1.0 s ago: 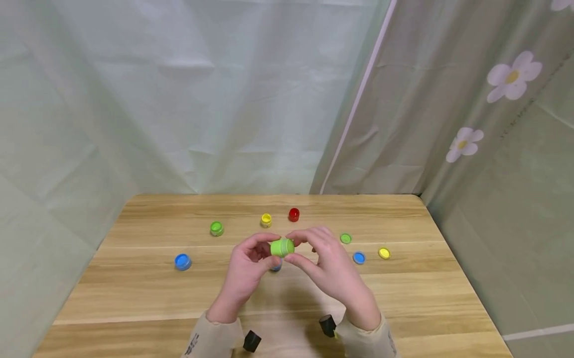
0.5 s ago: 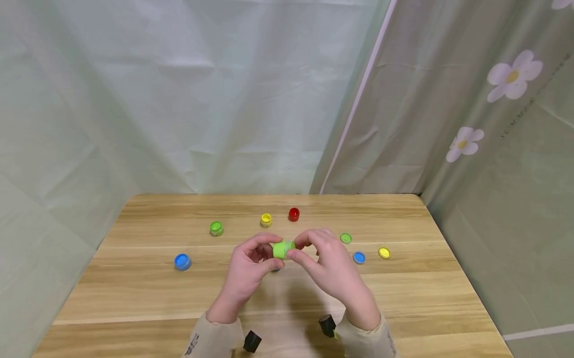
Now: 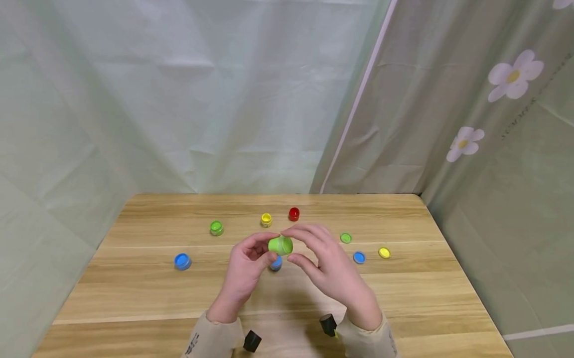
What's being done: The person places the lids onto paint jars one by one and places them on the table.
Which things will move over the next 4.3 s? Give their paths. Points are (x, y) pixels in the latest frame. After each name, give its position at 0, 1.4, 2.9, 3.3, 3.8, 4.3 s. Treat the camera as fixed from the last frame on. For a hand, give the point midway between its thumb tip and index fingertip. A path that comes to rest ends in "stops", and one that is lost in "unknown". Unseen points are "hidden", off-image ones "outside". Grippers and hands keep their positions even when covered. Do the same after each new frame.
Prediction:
green paint jar: (275, 246) (281, 252) (261, 237) (254, 234) (248, 244) (257, 262)
green jar lid: (287, 246) (292, 247) (266, 234) (257, 230) (246, 240) (256, 258)
left hand: (269, 245) (277, 252) (254, 233) (248, 232) (244, 242) (250, 259)
right hand: (275, 246) (284, 254) (286, 236) (297, 232) stops

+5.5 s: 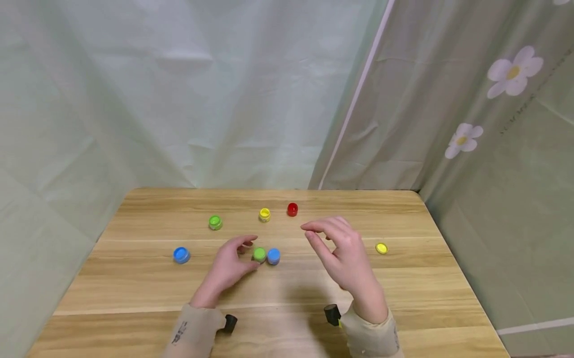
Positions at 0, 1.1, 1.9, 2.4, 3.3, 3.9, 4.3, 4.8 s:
blue paint jar: (181, 256) (181, 256) (180, 255) (177, 252) (232, 221) (237, 221) (239, 224) (242, 227)
blue jar lid: (356, 253) (356, 253) (356, 253) (356, 253) (356, 253) (356, 253) (356, 253) (347, 241)
left hand: (246, 250) (165, 259) (170, 256) (170, 250) (225, 223) (230, 222) (233, 224) (235, 228)
right hand: (296, 232) (358, 240) (360, 250) (361, 250) (348, 241) (340, 253) (340, 253) (340, 239)

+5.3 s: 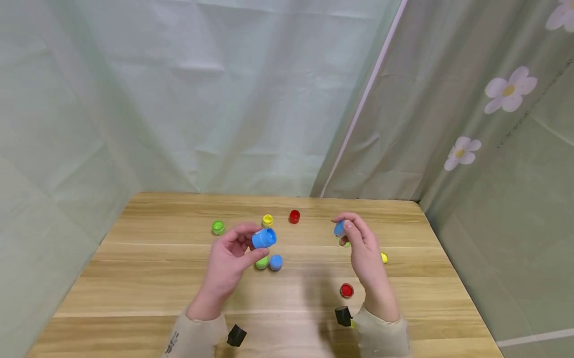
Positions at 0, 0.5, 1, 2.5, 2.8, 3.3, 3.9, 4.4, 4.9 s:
blue paint jar: (264, 238) (269, 238) (273, 241) stops
blue jar lid: (340, 228) (302, 228) (294, 231) (286, 240) stops
left hand: (253, 240) (260, 240) (264, 242) stops
right hand: (330, 222) (287, 226) (280, 232) (272, 242) stops

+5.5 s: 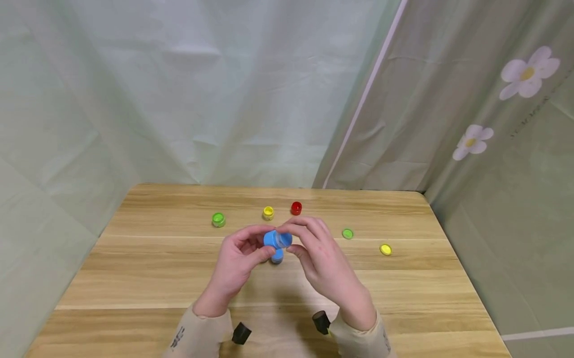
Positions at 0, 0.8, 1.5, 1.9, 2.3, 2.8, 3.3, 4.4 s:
right hand: (273, 239) (272, 241) (272, 239) (273, 241) (272, 242) (276, 246) (273, 240) (285, 247)

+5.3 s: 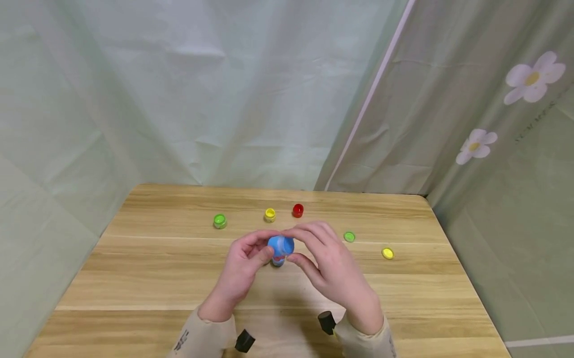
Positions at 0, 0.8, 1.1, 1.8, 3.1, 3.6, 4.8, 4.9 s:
blue paint jar: (276, 246) (281, 251) (282, 252) (280, 248) (238, 253) (246, 257) stops
blue jar lid: (287, 246) (293, 248) (293, 248) (291, 244) (236, 250) (245, 253) stops
left hand: (269, 242) (276, 253) (276, 255) (275, 250) (228, 253) (237, 256) stops
right hand: (275, 245) (280, 251) (280, 251) (278, 246) (343, 231) (350, 230) stops

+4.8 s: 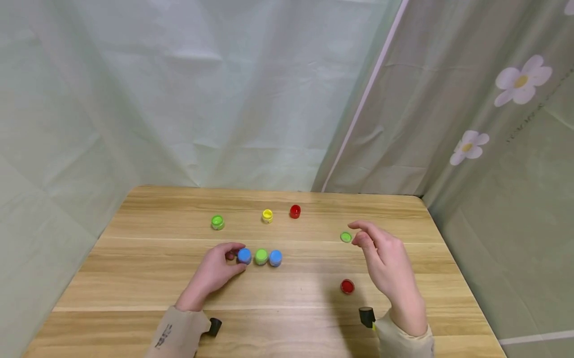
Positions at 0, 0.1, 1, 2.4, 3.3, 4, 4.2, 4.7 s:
green paint jar: (217, 222) (217, 222) (217, 222) (211, 221) (227, 221) stops
green jar lid: (345, 237) (345, 237) (345, 237) (345, 237) (345, 237) (343, 240) (345, 243) (351, 248)
left hand: (235, 257) (234, 256) (198, 227) (203, 223) (219, 224) stops
right hand: (344, 230) (344, 230) (348, 229) (352, 228) (339, 236) (332, 240) (333, 244) (337, 250)

